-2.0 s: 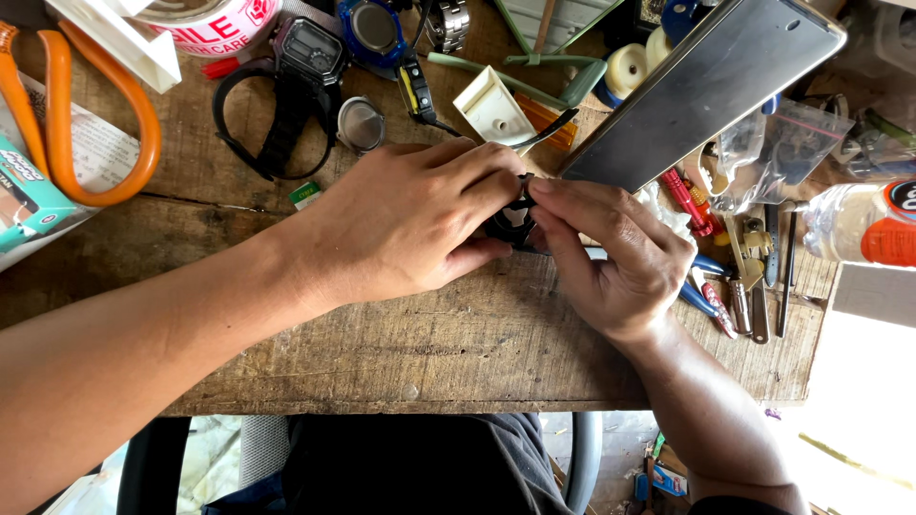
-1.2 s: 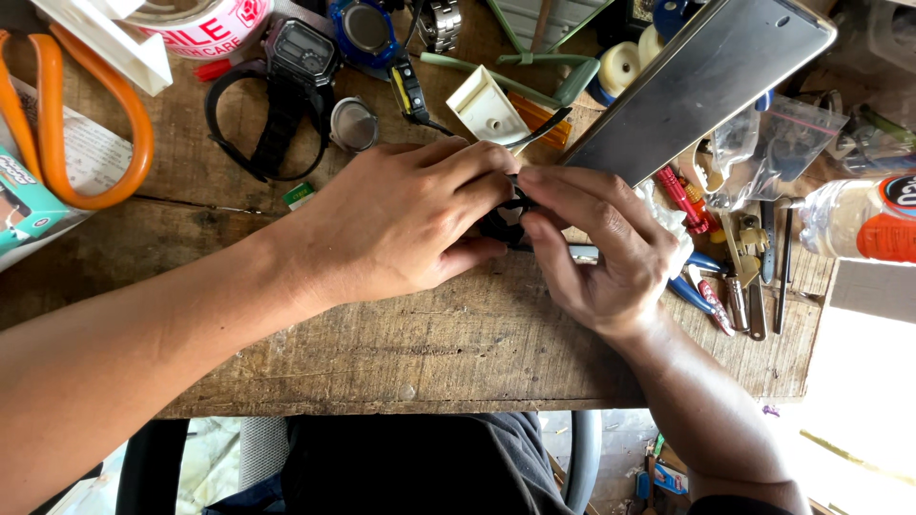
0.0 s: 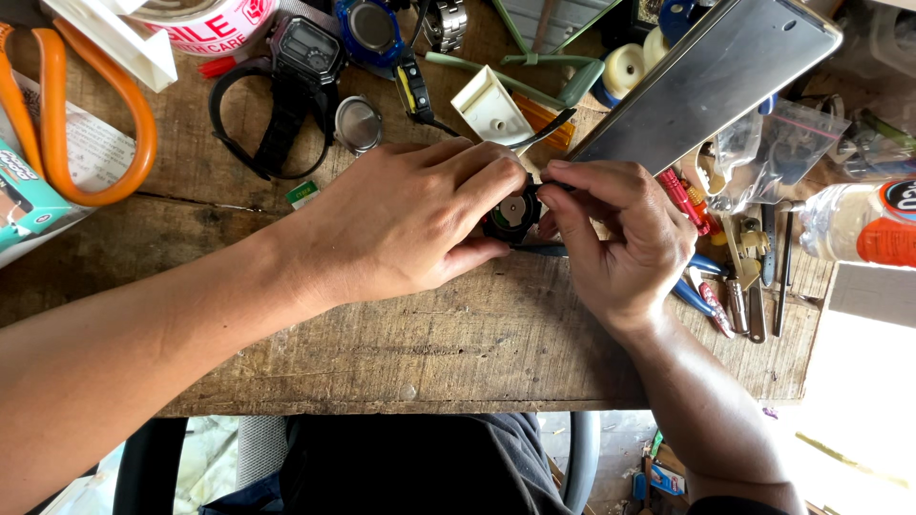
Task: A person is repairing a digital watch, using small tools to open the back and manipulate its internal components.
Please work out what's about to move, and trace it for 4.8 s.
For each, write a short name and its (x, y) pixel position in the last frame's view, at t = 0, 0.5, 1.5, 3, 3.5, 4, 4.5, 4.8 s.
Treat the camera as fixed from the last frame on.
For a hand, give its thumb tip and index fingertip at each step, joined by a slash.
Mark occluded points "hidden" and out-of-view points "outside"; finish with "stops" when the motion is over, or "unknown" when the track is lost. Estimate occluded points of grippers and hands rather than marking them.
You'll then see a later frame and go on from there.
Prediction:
round silver watch back cover: (359, 124) (359, 124) (359, 124) hidden (366, 119) (470, 155) (525, 212) (529, 203)
left hand: (502, 255)/(512, 180) (500, 257)/(511, 181) (501, 257)/(510, 182) (500, 117)/(459, 118) (366, 168)/(362, 78) (466, 179)/(462, 117) (527, 242)/(533, 183) (527, 242)/(531, 169)
right hand: (550, 183)/(561, 175) (544, 188)/(556, 176) (546, 186)/(556, 174) (702, 225)/(673, 229) (694, 218)/(644, 210) (633, 212)/(616, 194) (562, 217)/(564, 213) (567, 207)/(562, 205)

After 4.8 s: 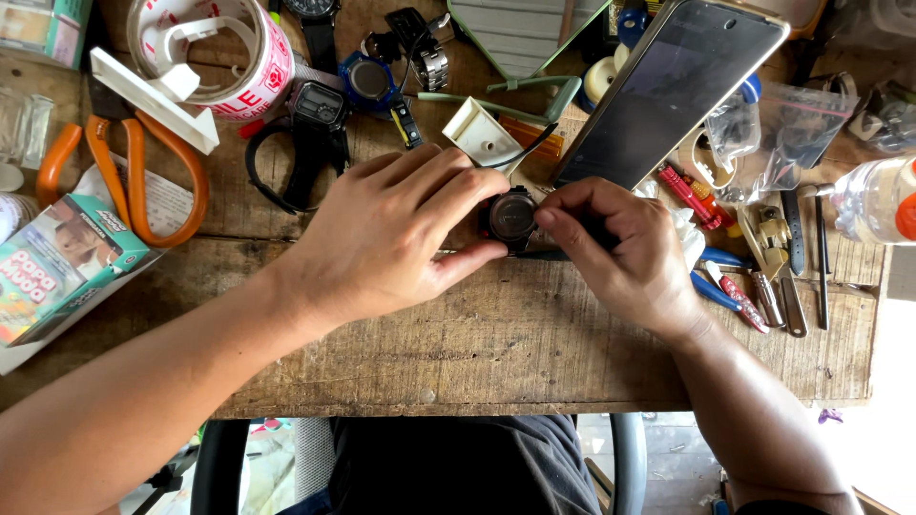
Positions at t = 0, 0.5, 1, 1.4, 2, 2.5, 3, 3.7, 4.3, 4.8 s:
black digital watch case with red buttons: (510, 220) (509, 220) (508, 219) (507, 220) (510, 218) (511, 218) (494, 220) (488, 225) hidden hidden
small black precision screwdriver: hidden (594, 228) (591, 229) (585, 231) (590, 234) (588, 224) (572, 248) hidden hidden hidden
left hand: (509, 251)/(498, 187) (487, 238)/(507, 194) (485, 236)/(499, 208) (484, 240)/(498, 220) (466, 262)/(496, 237) (477, 266)/(505, 234) (475, 267)/(483, 251) (501, 305)/(495, 251) (548, 335)/(510, 248) (544, 330)/(498, 247)
right hand: (547, 216)/(545, 215) (542, 219)/(537, 219) (536, 225)/(554, 235) (526, 238)/(528, 212) (520, 241)/(523, 215) (528, 240)/(531, 192) (520, 246)/(515, 204) (443, 215)/(430, 191) (415, 207)/(407, 191) (405, 207)/(407, 193)

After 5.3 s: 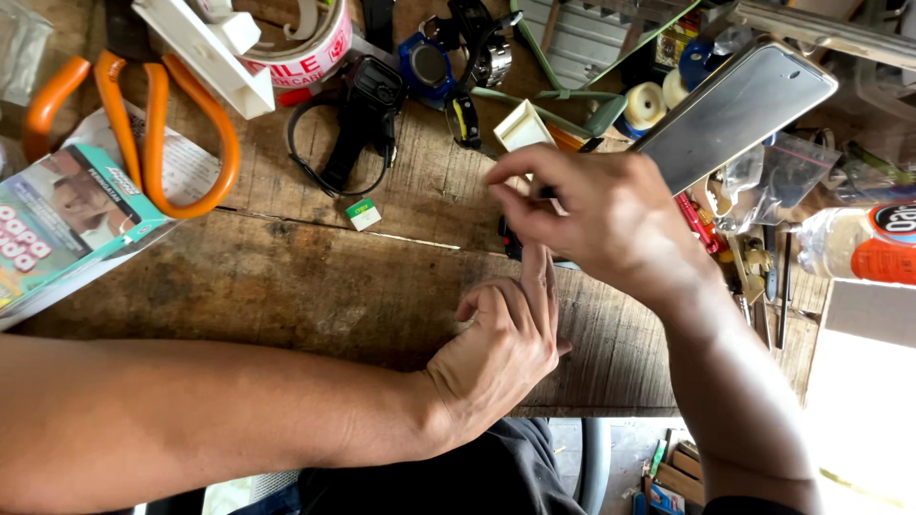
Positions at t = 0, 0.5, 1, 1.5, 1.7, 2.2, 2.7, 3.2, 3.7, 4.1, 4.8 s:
round silver watch back cover: hidden (535, 223) (536, 223) (537, 222) (536, 222) (532, 222) (531, 221) (528, 220) (516, 220) (515, 222) (522, 224)
small black precision screwdriver: (545, 192) (611, 227) (616, 232) (613, 234) (610, 235) (605, 235) (601, 242) (598, 243) (597, 240) (597, 244) (602, 251)
left hand: (567, 337)/(546, 243) (574, 324)/(542, 236) (576, 305)/(543, 230) (578, 303)/(542, 228) (579, 305)/(539, 228) (573, 304)/(534, 230) (557, 298)/(529, 240) (522, 298)/(523, 235) (515, 299)/(517, 233) (513, 295)/(514, 234) (522, 301)/(526, 238)
right hand: (496, 200)/(488, 184) (563, 203)/(565, 194) (566, 209)/(570, 200) (564, 212)/(565, 202) (560, 216)/(562, 204) (554, 214)/(559, 206) (551, 213)/(556, 204) (553, 213)/(558, 207) (553, 209)/(559, 202) (552, 212)/(559, 207) (556, 217)/(556, 205)

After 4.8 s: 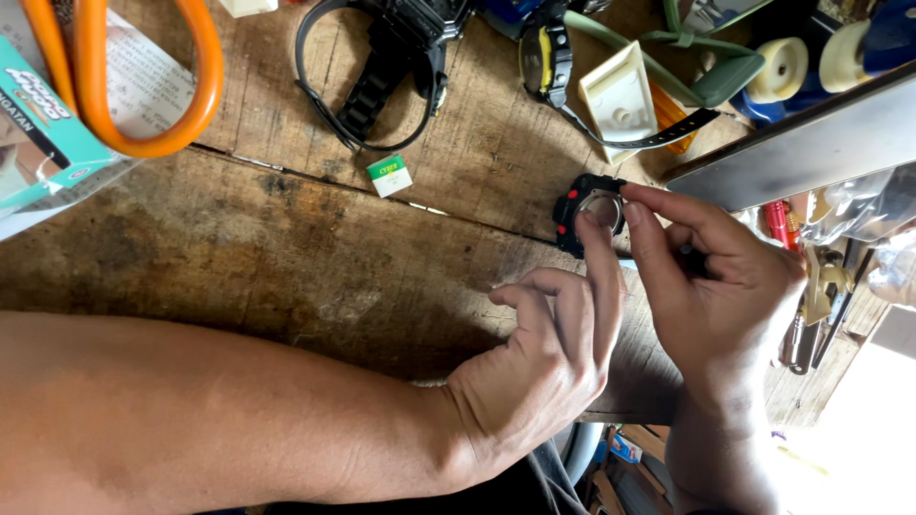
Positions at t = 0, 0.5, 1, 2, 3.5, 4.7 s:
black digital watch case with red buttons: (591, 215) (601, 213) (603, 213) (603, 213) (620, 218) (630, 218)
round silver watch back cover: (600, 213) (610, 212) (608, 213) (608, 212) (622, 221) (631, 218)
small black precision screwdriver: (691, 260) (795, 226) (721, 191) (715, 188) hidden hidden
left hand: (581, 314)/(599, 231) (585, 306)/(599, 227) (628, 327)/(616, 226) (627, 327)/(620, 227) (627, 336)/(647, 237) (648, 338)/(645, 239)
right hand: (638, 205)/(641, 188) (810, 235)/(788, 188) (748, 185)/(764, 173) (736, 183)/(748, 175) (709, 223)/(750, 197) (702, 223)/(777, 188)

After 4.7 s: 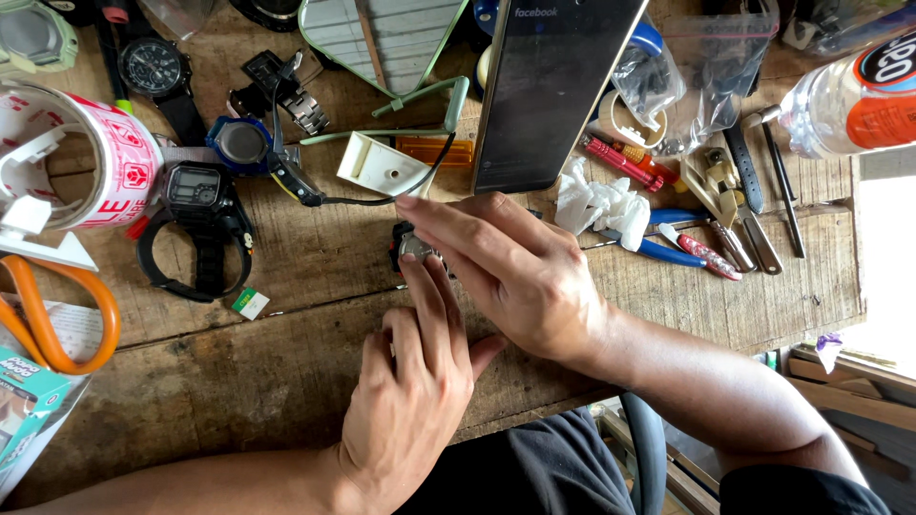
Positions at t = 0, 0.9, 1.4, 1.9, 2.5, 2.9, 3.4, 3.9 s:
black digital watch case with red buttons: (417, 249) (417, 249) (416, 249) (415, 249) (405, 246) (393, 243) (378, 258) (416, 251)
round silver watch back cover: (418, 249) (420, 250) (419, 251) (416, 249) (413, 245) (400, 251) (382, 258) (424, 251)
left hand: (506, 328)/(427, 261) (503, 330)/(426, 260) (501, 331)/(426, 262) (499, 332)/(424, 260) (414, 292)/(416, 253) (408, 302)/(412, 262) (406, 322)/(391, 269) (465, 335)/(444, 265)
right hand: (427, 238)/(417, 202) (429, 235)/(415, 202) (422, 228)/(420, 199) (414, 232)/(425, 211) (470, 244)/(434, 231) (448, 273)/(414, 201) (419, 292)/(421, 258) (444, 256)/(429, 236)

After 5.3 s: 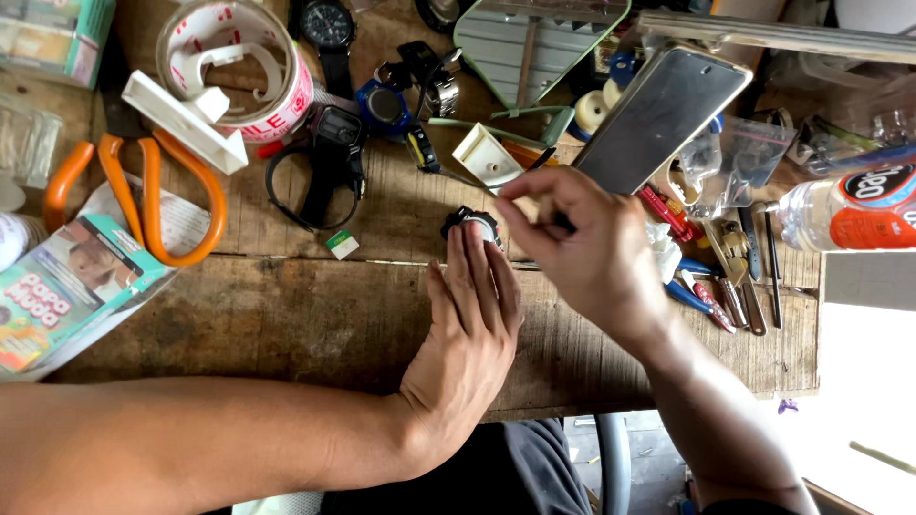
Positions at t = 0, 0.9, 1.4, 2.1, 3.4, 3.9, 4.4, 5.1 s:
small black precision screwdriver: (561, 220) (562, 243) hidden hidden hidden hidden hidden hidden
left hand: (501, 306)/(492, 245) (504, 293)/(492, 261) stops
right hand: (505, 215)/(512, 206) (509, 242)/(507, 231) (508, 244)/(505, 230) (510, 244)/(503, 232) (515, 259)/(506, 237) (514, 258)/(502, 238) (515, 256)/(503, 236) (512, 249)/(504, 232)

